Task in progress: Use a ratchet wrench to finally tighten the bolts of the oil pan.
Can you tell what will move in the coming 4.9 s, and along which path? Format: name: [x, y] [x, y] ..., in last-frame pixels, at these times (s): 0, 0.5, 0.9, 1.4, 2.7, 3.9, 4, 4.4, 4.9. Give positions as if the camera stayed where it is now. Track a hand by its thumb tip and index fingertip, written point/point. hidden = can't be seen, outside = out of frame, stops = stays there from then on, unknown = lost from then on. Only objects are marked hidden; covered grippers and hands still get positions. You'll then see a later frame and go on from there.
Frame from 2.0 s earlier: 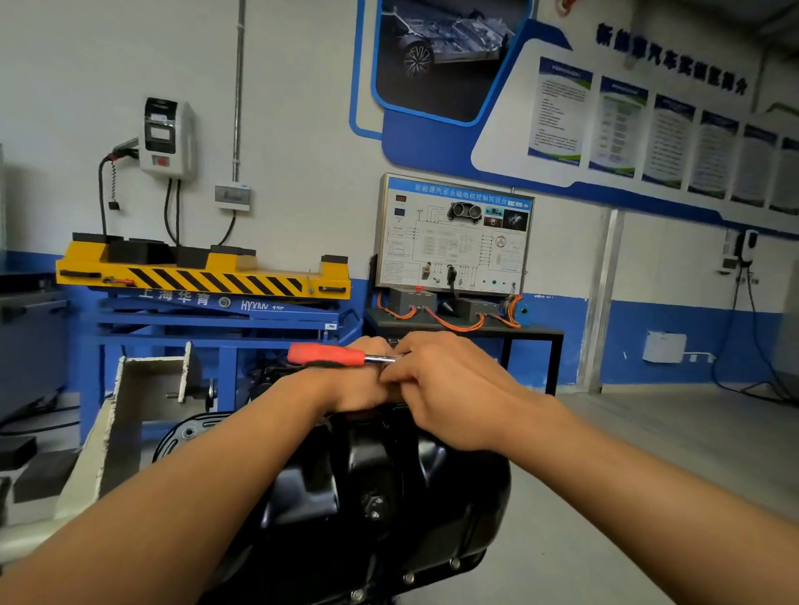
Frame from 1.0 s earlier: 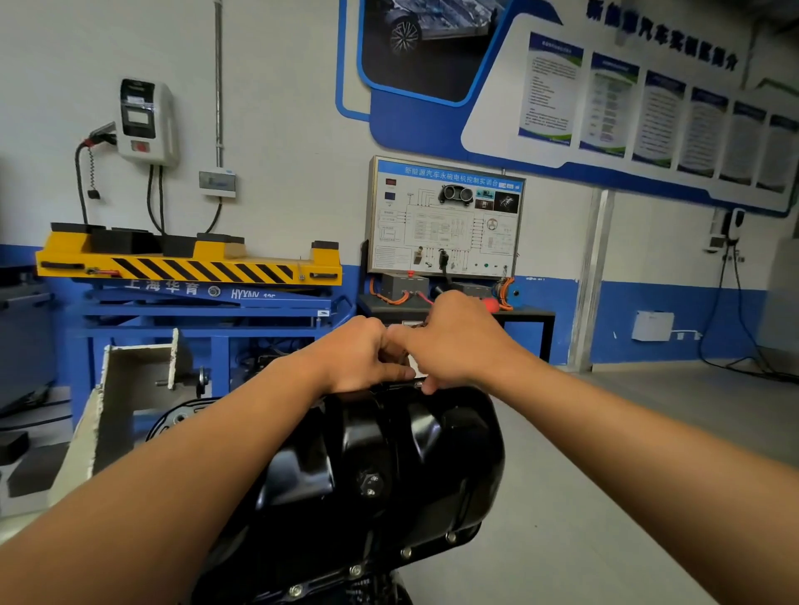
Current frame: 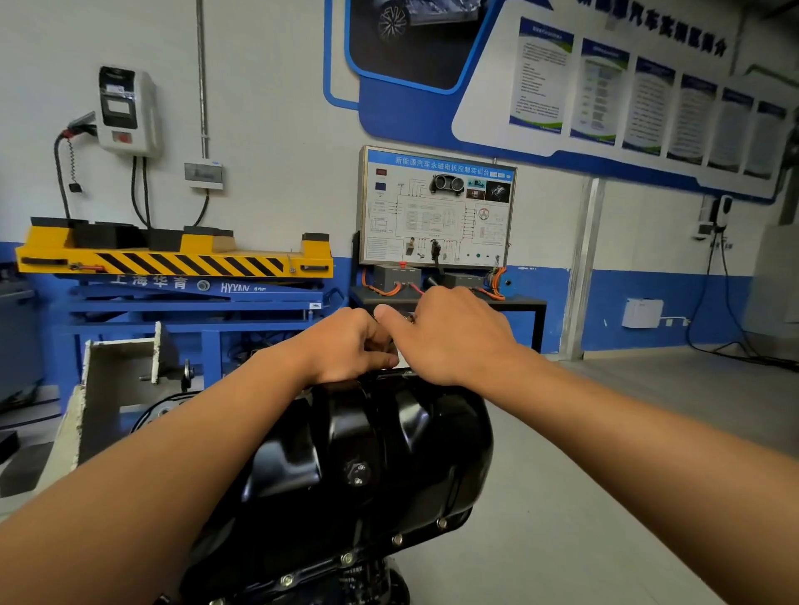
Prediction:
red-handled ratchet wrench: [407, 318] [347, 290] [435, 370] [329, 314] [399, 325] [382, 277] [348, 287] [415, 314] [380, 278]
left hand: [393, 357]/[379, 358] [366, 354]/[361, 360] [395, 364]/[394, 365] [393, 363]/[394, 357] [388, 364]/[400, 368] [391, 365]/[387, 369] [390, 364]/[385, 361] [393, 366]/[383, 372] [374, 366]/[375, 376]
right hand: [379, 305]/[423, 340] [382, 343]/[377, 338] [387, 316]/[419, 347] [402, 343]/[349, 339] [375, 319]/[425, 338] [394, 339]/[395, 329] [402, 350]/[381, 344] [408, 339]/[424, 332] [364, 351]/[386, 335]

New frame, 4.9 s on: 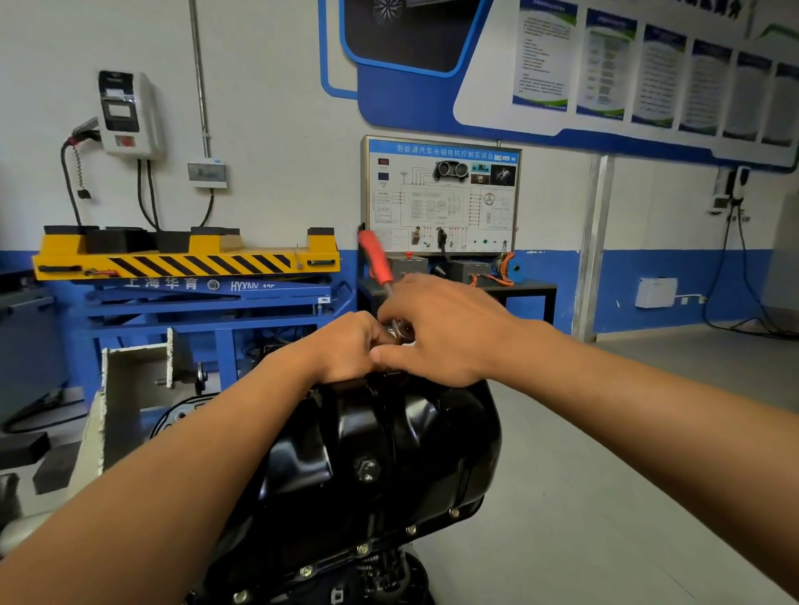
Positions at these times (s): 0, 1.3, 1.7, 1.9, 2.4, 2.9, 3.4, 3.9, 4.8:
red-handled ratchet wrench: [382, 277] [397, 321] [406, 273] [330, 316] [414, 326] [370, 281] [461, 382] [393, 326] [399, 323]
left hand: [381, 363]/[382, 373] [399, 365]/[403, 370] [397, 364]/[400, 361] [395, 360]/[393, 360] [400, 363]/[407, 365] [396, 361]/[395, 366] [399, 362]/[400, 359] [399, 358]/[393, 365] [398, 360]/[400, 361]
right hand: [368, 350]/[389, 333] [390, 336]/[430, 326] [397, 332]/[414, 323] [415, 330]/[390, 349] [384, 336]/[435, 367] [417, 328]/[401, 335] [395, 323]/[429, 325] [409, 322]/[412, 328] [403, 335]/[428, 328]

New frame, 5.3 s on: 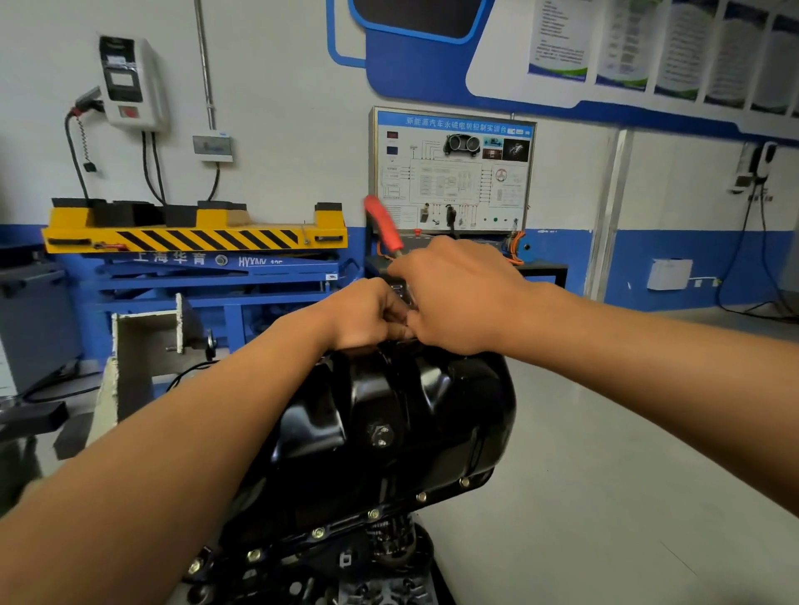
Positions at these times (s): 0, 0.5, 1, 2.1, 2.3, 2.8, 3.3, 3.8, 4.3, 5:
red-handled ratchet wrench: [392, 243] [421, 298] [411, 244] [431, 290] [477, 339] [428, 284] [416, 217] [478, 320] [445, 261] [474, 292]
left hand: [398, 332]/[393, 338] [408, 334]/[411, 340] [408, 333]/[399, 336] [429, 313]/[414, 327] [429, 309]/[414, 322] [428, 312]/[417, 320] [423, 311]/[421, 318] [426, 313]/[418, 320] [428, 328]/[429, 320] [374, 314]/[409, 312]
right hand: [406, 305]/[406, 288] [402, 308]/[445, 306] [412, 293]/[427, 290] [423, 298]/[440, 285] [407, 297]/[459, 295] [429, 294]/[456, 278] [422, 264]/[422, 284] [412, 304]/[454, 292] [425, 304]/[422, 291] [408, 301]/[448, 311]

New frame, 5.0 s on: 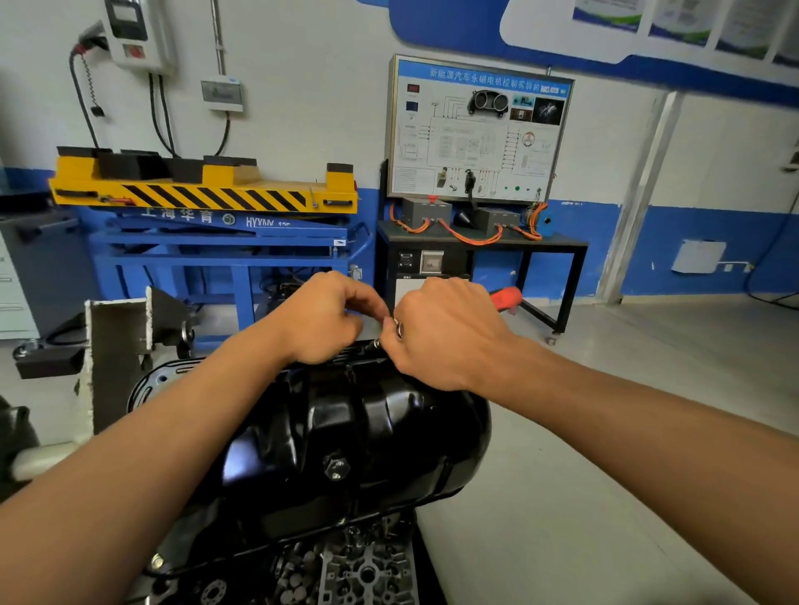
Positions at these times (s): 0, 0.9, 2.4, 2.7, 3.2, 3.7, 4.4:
red-handled ratchet wrench: [456, 313] [487, 322] [482, 356] [472, 291] [422, 263] [477, 363] [472, 275]
left hand: [353, 319]/[390, 320] [421, 310]/[457, 315] [472, 247]/[453, 325] [474, 268]/[445, 322] [439, 327]/[446, 325] [463, 303]/[451, 331] [452, 330]/[448, 327]
right hand: [384, 316]/[424, 334] [461, 316]/[497, 341] [459, 356]/[488, 352] [493, 283]/[471, 283] [432, 304]/[404, 273] [464, 389]/[477, 386] [485, 270]/[458, 245]

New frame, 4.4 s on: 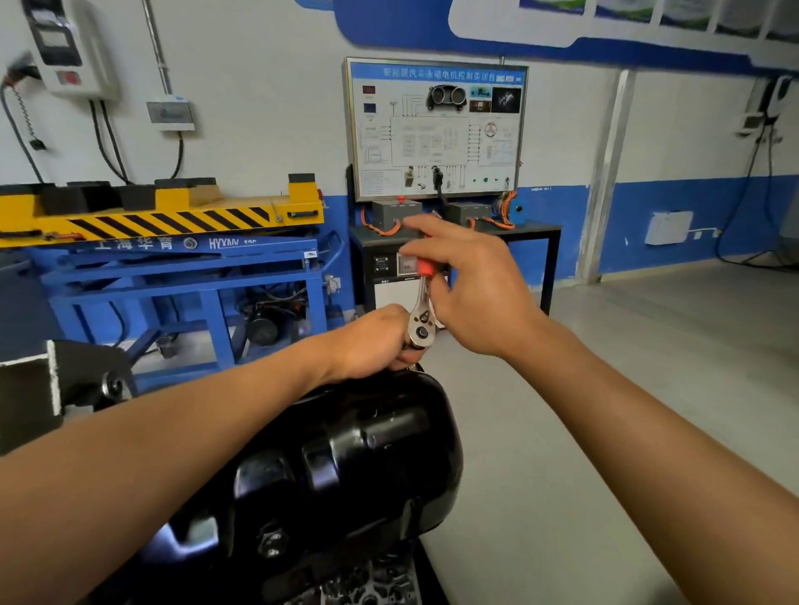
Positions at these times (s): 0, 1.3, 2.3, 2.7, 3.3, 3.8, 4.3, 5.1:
red-handled ratchet wrench: [424, 284] [443, 402] [478, 374] [455, 400] [470, 314] [482, 363] [316, 289] [476, 335]
left hand: [411, 347]/[402, 346] [421, 324]/[405, 346] [424, 330]/[401, 348] [409, 335]/[404, 346] [417, 337]/[400, 351] [424, 332]/[404, 354] [391, 339]/[410, 354] [417, 336]/[402, 350]
right hand: [438, 277]/[405, 252] [474, 424]/[475, 454] [518, 357]/[512, 404] [518, 417]/[484, 444] [494, 260]/[483, 298] [520, 337]/[526, 382] [266, 288]/[281, 283] [494, 305]/[509, 325]

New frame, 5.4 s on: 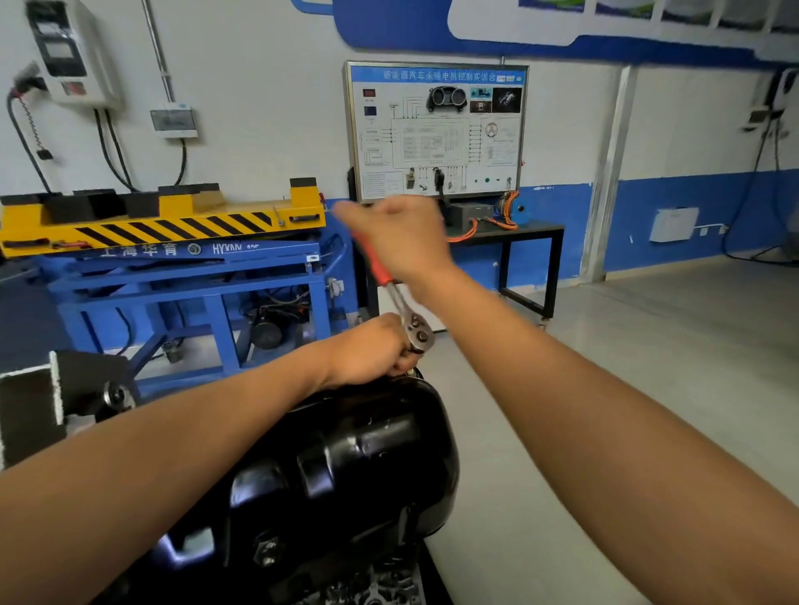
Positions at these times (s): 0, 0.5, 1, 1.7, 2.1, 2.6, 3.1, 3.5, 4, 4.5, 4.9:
red-handled ratchet wrench: [387, 282] [410, 300] [457, 395] [398, 332] [428, 284] [425, 337] [407, 332] [467, 402] [451, 318] [403, 348] [483, 346]
left hand: [394, 359]/[396, 361] [396, 361]/[399, 356] [413, 333]/[396, 355] [387, 358]/[394, 353] [408, 354]/[396, 359] [415, 338]/[394, 355] [386, 320]/[402, 323] [408, 361]/[406, 358] [380, 359]/[402, 350] [354, 326]/[374, 324] [383, 329]/[405, 329]
right hand: [337, 208]/[359, 242] [369, 202]/[375, 232] [483, 397]/[501, 463] [261, 267]/[287, 289] [423, 215]/[419, 263] [404, 362]/[421, 339] [396, 340]/[401, 337] [387, 355]/[409, 368] [389, 362]/[421, 349] [383, 345]/[423, 366] [441, 340]/[482, 365]

